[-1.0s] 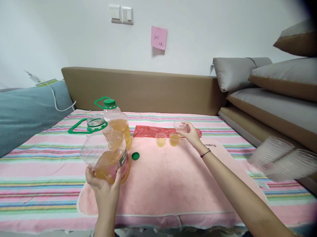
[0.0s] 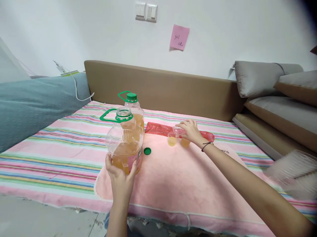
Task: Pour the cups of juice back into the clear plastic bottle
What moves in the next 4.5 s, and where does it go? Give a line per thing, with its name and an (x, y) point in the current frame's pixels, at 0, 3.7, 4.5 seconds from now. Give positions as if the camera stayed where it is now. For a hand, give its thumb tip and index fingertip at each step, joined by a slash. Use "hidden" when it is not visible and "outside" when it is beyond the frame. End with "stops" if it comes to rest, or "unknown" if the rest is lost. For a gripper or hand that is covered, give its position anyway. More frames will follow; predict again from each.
right hand: (182, 133)/(175, 127) (222, 207)/(219, 186) (183, 138)/(188, 132)

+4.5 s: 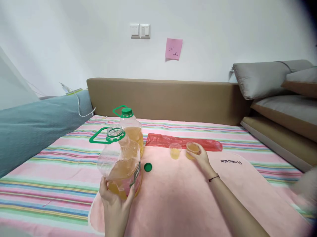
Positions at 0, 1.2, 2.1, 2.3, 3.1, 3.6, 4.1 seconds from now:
clear plastic cup: (193, 151) (135, 134) (136, 132) (137, 132) (135, 128) (135, 124) (133, 123)
left hand: (133, 186)/(102, 176) (128, 195)/(100, 182) stops
right hand: (187, 151)/(192, 143) (116, 142)/(124, 123) (115, 142)/(122, 124) (116, 142)/(122, 124) (115, 143)/(117, 123) (116, 142)/(117, 120) (112, 142)/(115, 118)

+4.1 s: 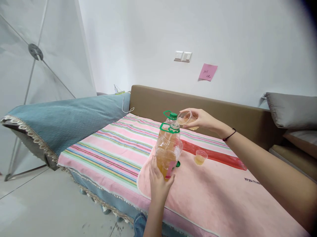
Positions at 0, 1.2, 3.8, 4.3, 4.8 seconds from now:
right hand: (182, 127)/(179, 115) (180, 127)/(175, 116) outside outside (222, 171)/(227, 162)

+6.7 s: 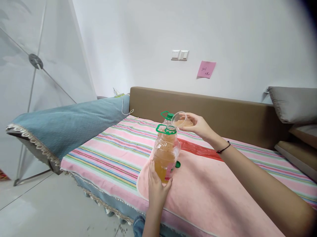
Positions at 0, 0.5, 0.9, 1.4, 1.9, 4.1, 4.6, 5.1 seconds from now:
right hand: (179, 128)/(178, 115) (180, 127)/(178, 114) (179, 126)/(178, 113) (178, 126)/(176, 113) (176, 125)/(174, 113) outside outside (184, 169)/(184, 159)

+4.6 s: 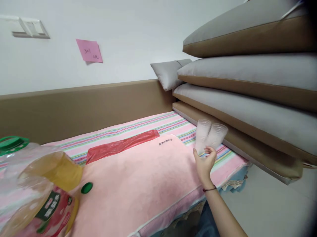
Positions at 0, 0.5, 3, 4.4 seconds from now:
right hand: (196, 148)/(205, 146) (89, 206)/(88, 190) unknown

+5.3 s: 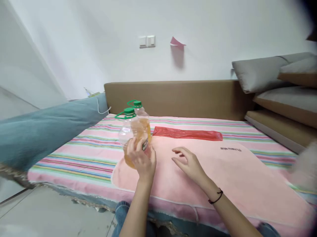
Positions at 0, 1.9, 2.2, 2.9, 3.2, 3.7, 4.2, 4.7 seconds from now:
clear plastic cup: hidden hidden hidden outside (303, 134) (204, 164) (208, 168) (208, 168)
right hand: (174, 156)/(172, 151) (302, 149)/(301, 148) outside (314, 166)/outside outside (275, 159)/(288, 155) (252, 156)/(265, 149) (152, 164)/(157, 148)

